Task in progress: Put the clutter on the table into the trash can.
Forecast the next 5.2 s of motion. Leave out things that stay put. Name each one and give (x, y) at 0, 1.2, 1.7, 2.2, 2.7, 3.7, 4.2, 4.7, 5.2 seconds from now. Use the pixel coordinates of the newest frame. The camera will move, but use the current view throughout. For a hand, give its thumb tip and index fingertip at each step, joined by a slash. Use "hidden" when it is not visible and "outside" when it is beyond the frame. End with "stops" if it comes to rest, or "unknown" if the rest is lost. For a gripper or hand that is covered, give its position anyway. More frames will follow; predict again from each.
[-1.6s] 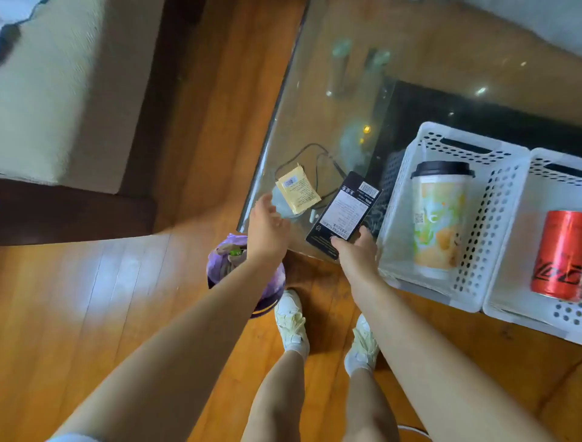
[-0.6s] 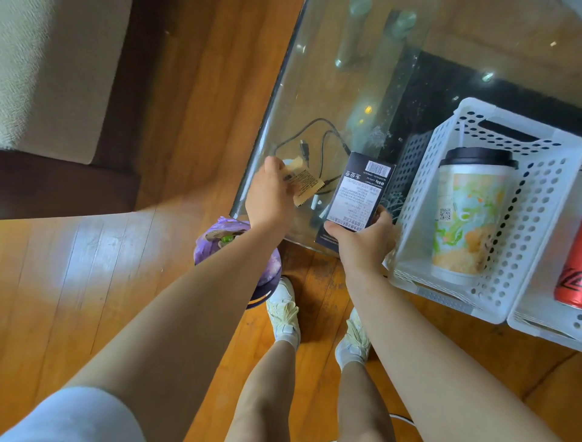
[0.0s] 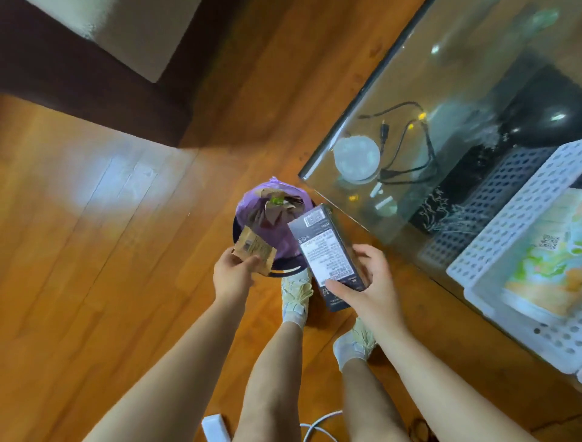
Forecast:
small yellow packet: (255, 251) hidden (336, 248) (336, 248) (336, 248) hidden hidden hidden hidden
black box with white label: (326, 256) hidden (275, 253) stops
paper cup with black lid: (548, 260) (548, 260) (555, 239) (532, 238) (569, 243) (225, 244) (253, 228) (287, 228) (287, 228)
red cola can: outside outside outside outside outside (326, 292) (303, 260) (291, 256) (291, 256)
left hand: (256, 255)/(253, 249) (404, 237)/(428, 225) outside outside/(566, 188) outside (249, 278)/(210, 223) (270, 248)/(240, 216) (257, 272)/(228, 239) (229, 354)/(235, 338)
right hand: (325, 284)/(348, 249) (516, 297)/(524, 282) outside outside outside (317, 259)/(328, 257) (285, 252)/(309, 241) (300, 268)/(318, 253) (343, 341)/(342, 330)

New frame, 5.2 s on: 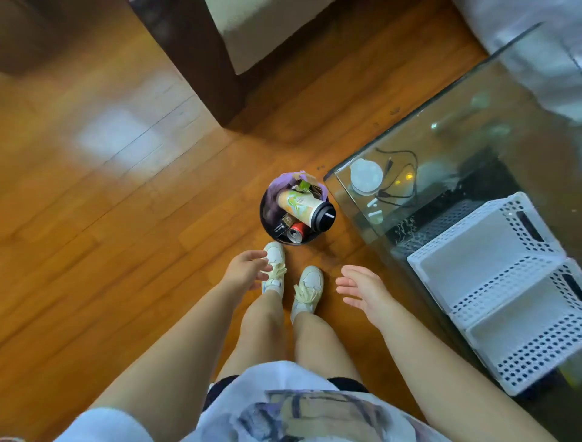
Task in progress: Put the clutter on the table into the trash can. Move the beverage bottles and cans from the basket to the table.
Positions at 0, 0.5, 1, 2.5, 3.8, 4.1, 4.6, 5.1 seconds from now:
left hand: (265, 261)/(268, 255) (154, 414)/(161, 410) outside outside outside outside outside outside
right hand: (342, 271)/(340, 268) (300, 328)/(298, 329) (44, 356)/(59, 341) outside outside outside outside outside

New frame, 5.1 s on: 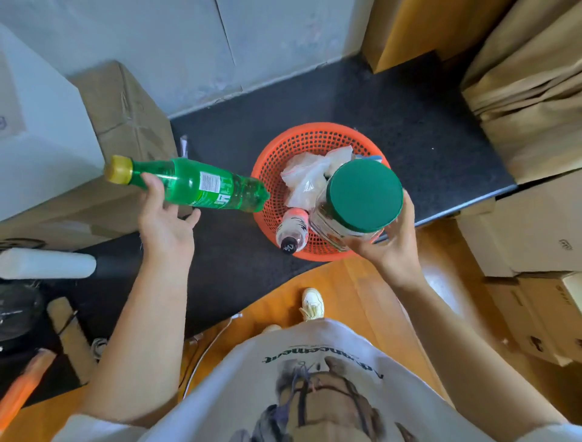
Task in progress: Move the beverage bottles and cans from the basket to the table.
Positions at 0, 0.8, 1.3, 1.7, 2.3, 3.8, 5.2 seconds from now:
green soda bottle with yellow cap: (193, 184) outside outside outside hidden hidden outside
clear jar with green lid: (356, 205) outside outside outside outside hidden outside
left hand: (148, 172)/(166, 166) outside/(320, 434) outside unknown
right hand: (343, 238)/(381, 183) outside outside outside outside unknown

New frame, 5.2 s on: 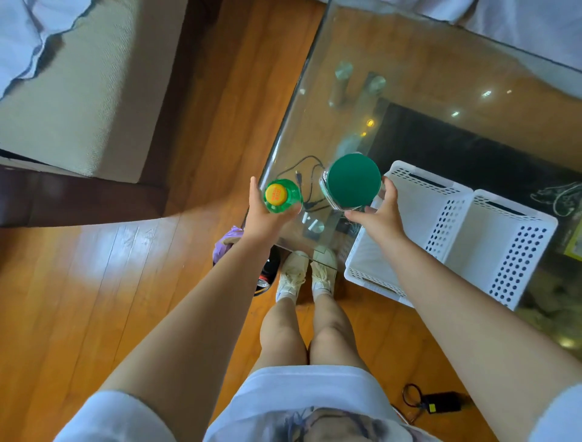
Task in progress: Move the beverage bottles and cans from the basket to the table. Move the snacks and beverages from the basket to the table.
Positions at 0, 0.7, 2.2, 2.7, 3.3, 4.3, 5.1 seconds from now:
left hand: (300, 204)/(260, 177) (189, 386)/(196, 376) outside outside outside outside outside
right hand: (346, 210)/(382, 178) (315, 315)/(314, 307) outside outside outside outside outside

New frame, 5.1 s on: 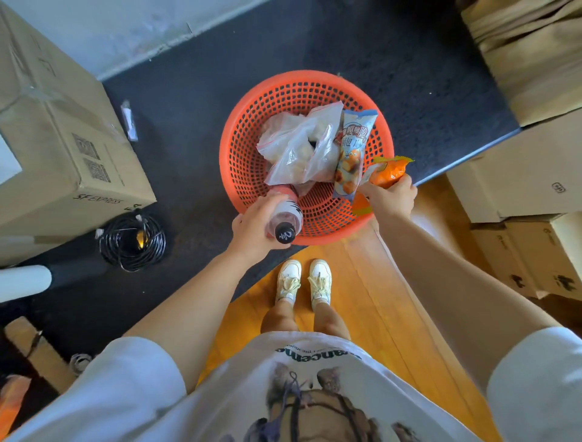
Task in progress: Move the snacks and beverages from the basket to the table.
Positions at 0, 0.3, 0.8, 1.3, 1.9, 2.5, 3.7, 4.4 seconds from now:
pink drink bottle with black cap: (284, 216) (288, 212) (412, 238) outside outside outside outside outside
orange snack bag: (385, 178) (410, 199) (546, 395) outside outside outside outside outside
left hand: (290, 243)/(285, 195) (301, 243)/(304, 188) (461, 272)/(414, 187) outside outside outside outside outside
right hand: (359, 185)/(388, 178) (381, 203)/(397, 191) (501, 350)/(510, 340) outside outside outside outside outside

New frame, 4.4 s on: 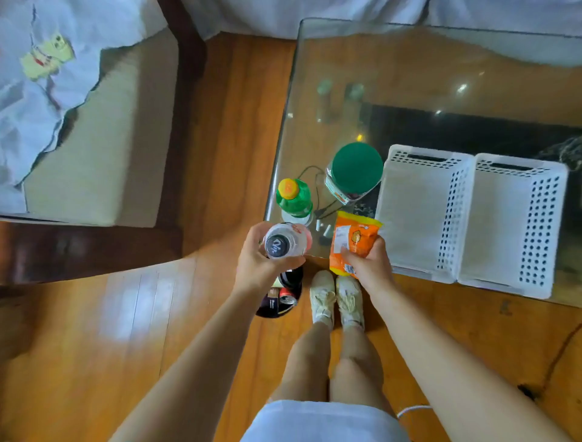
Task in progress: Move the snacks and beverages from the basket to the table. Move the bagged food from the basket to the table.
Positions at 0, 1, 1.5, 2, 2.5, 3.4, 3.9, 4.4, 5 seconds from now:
pink drink bottle with black cap: (286, 242) (299, 239) (301, 237) (301, 237) (301, 237) hidden hidden hidden hidden
orange snack bag: (353, 242) (342, 233) (342, 236) (342, 236) hidden hidden hidden hidden hidden
left hand: (304, 265)/(282, 232) (317, 257)/(300, 227) (303, 301)/(293, 290) outside outside outside outside outside outside
right hand: (339, 245)/(361, 231) (337, 239)/(368, 212) (358, 276)/(352, 261) (339, 374)/(329, 363) outside outside outside outside outside

